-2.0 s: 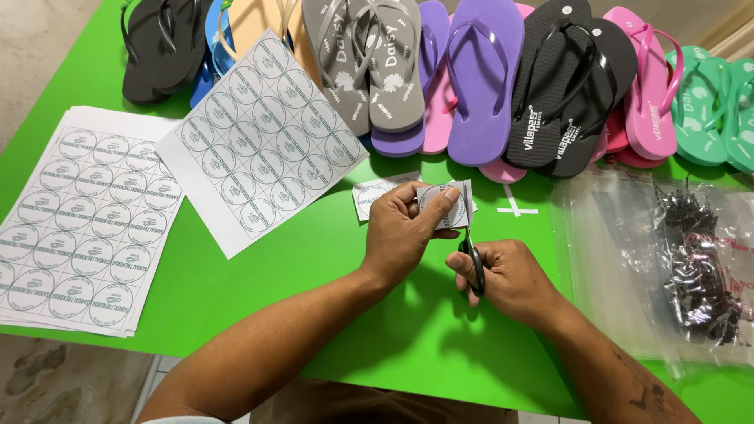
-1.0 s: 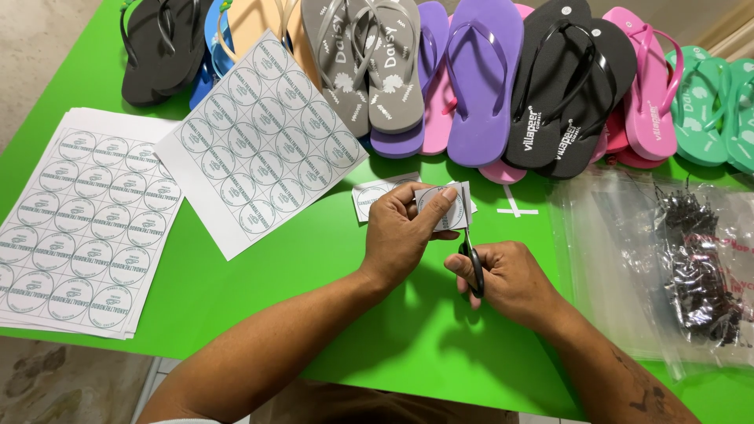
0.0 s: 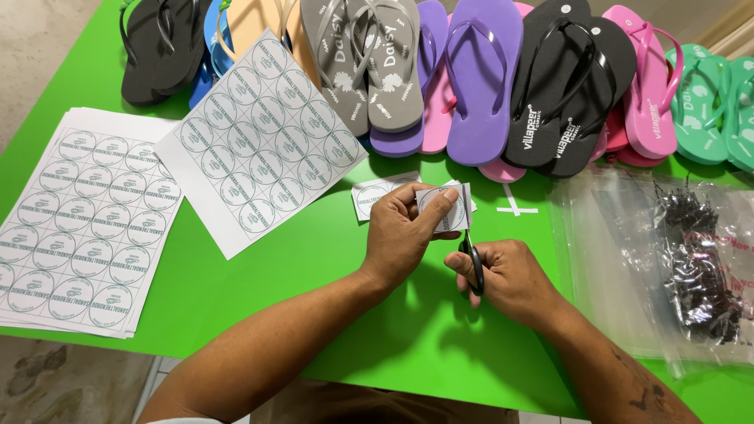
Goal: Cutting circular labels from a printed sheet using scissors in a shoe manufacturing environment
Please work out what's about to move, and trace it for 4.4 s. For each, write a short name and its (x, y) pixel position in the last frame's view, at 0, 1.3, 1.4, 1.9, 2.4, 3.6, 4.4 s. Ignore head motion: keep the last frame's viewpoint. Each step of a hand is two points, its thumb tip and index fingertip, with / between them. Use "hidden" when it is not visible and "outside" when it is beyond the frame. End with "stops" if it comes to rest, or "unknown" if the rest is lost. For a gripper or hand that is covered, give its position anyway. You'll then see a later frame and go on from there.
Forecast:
black-handled scissors: (469, 244) (468, 244) (468, 243) (474, 234) (533, 208) (515, 198) (504, 203)
left hand: (454, 192)/(451, 197) (459, 196)/(456, 198) (459, 195)/(455, 198) (455, 197)/(450, 198) (467, 198)/(458, 197) (464, 248)/(462, 218) (455, 246)/(437, 212)
right hand: (445, 250)/(461, 290) (443, 251)/(461, 290) (442, 251)/(462, 289) (449, 241)/(462, 283) (545, 187)/(487, 227) (474, 198)/(502, 190) (462, 205)/(484, 200)

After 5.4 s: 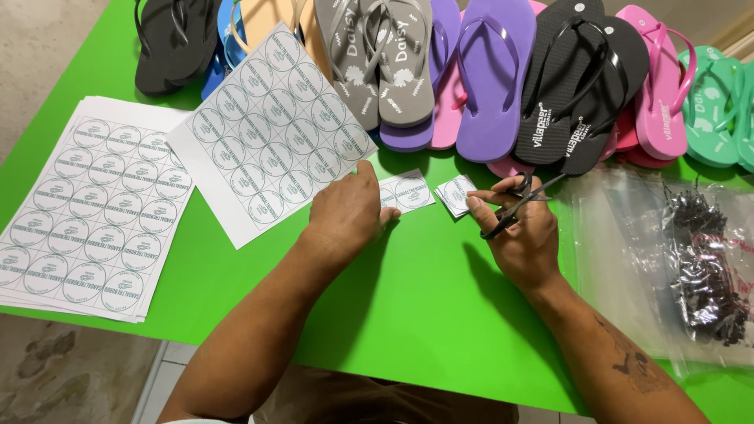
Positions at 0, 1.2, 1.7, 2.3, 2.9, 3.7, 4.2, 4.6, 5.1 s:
black-handled scissors: (518, 203) (522, 204) (532, 208) (541, 200) (551, 202) (557, 206) (474, 235) stops
paper label strip: (401, 192) (395, 219) (445, 192) (461, 192) (464, 182) (457, 166) (447, 145) (465, 166) (465, 168)
left hand: (393, 214)/(363, 187) (384, 248)/(366, 201) (431, 184)/(423, 180) (401, 150)/(411, 137) (453, 199)/(451, 197) (450, 175)/(444, 179) (442, 156)/(439, 154) (453, 177)/(451, 177) (456, 176)/(453, 179)
right hand: (470, 198)/(495, 192) (472, 197)/(496, 192) (479, 203)/(512, 191) (493, 198)/(527, 188) (504, 191)/(520, 185) (507, 193)/(518, 188) (459, 253)/(463, 279) (456, 246)/(458, 278) (453, 244)/(458, 280)

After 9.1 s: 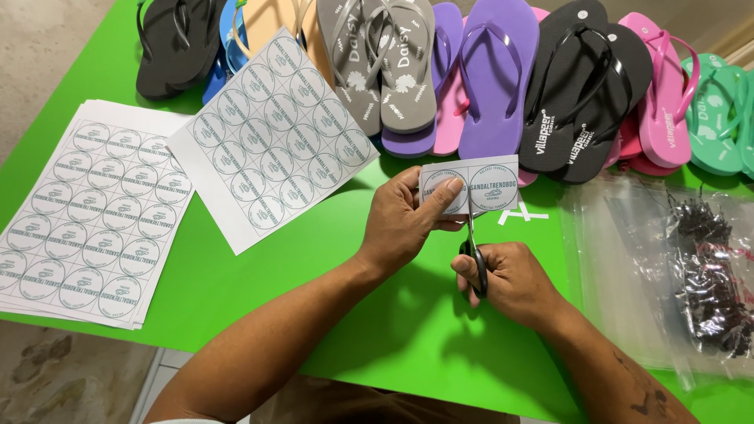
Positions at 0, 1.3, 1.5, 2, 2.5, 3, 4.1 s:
paper label strip: (469, 185) (471, 190) (471, 190) (469, 190) (469, 193) (471, 197) (475, 203)

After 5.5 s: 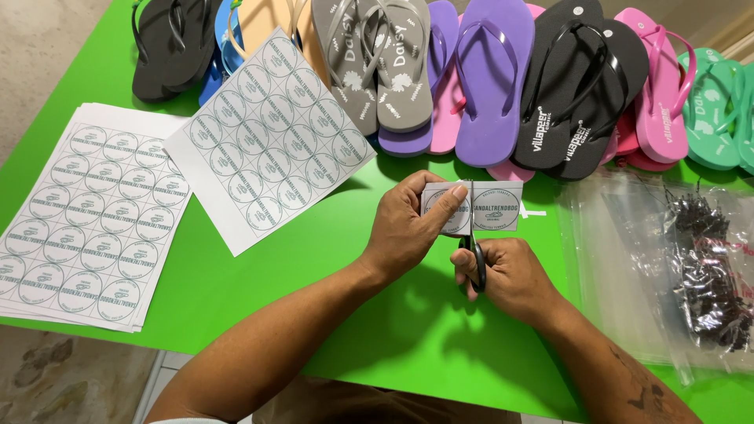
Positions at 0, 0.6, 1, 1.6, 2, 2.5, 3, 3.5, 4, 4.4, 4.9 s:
black-handled scissors: (472, 240) (471, 239) (469, 241) (485, 233) (535, 228) (559, 227) (555, 229) (499, 223) (475, 237) stops
paper label strip: (471, 207) (470, 208) (466, 210) (432, 170) (456, 218) (478, 203) (475, 198) (446, 166) (454, 179) stops
left hand: (456, 189)/(452, 197) (462, 191)/(454, 203) (459, 197)/(451, 203) (420, 167)/(418, 149) (441, 219)/(457, 209) (471, 203)/(449, 179) (469, 212)/(461, 215) (452, 178)/(445, 184) (459, 187)/(448, 195) stops
right hand: (451, 246)/(459, 284) (450, 247)/(460, 285) (447, 249)/(463, 289) (451, 244)/(458, 271) (474, 225)/(501, 210) (499, 212)/(523, 199) (499, 215)/(523, 200) (466, 232)/(471, 260) (460, 247)/(458, 283) stops

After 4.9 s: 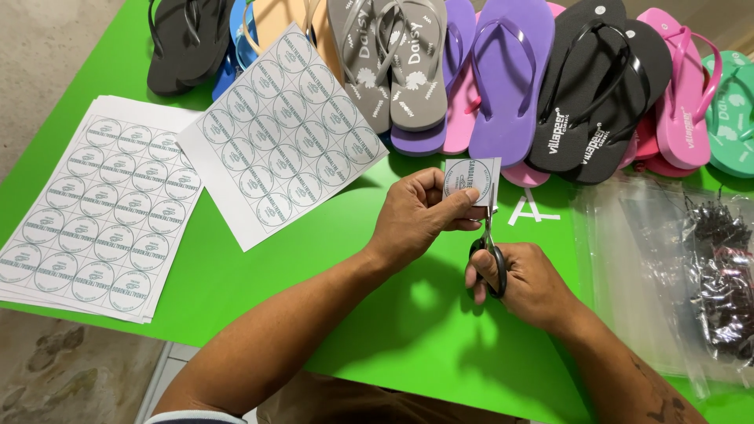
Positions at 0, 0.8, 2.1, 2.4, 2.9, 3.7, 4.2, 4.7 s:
left hand: (478, 192)/(465, 201) (478, 190)/(464, 199) (476, 181)/(467, 188) (472, 176)/(464, 184) (473, 179)/(465, 188) stops

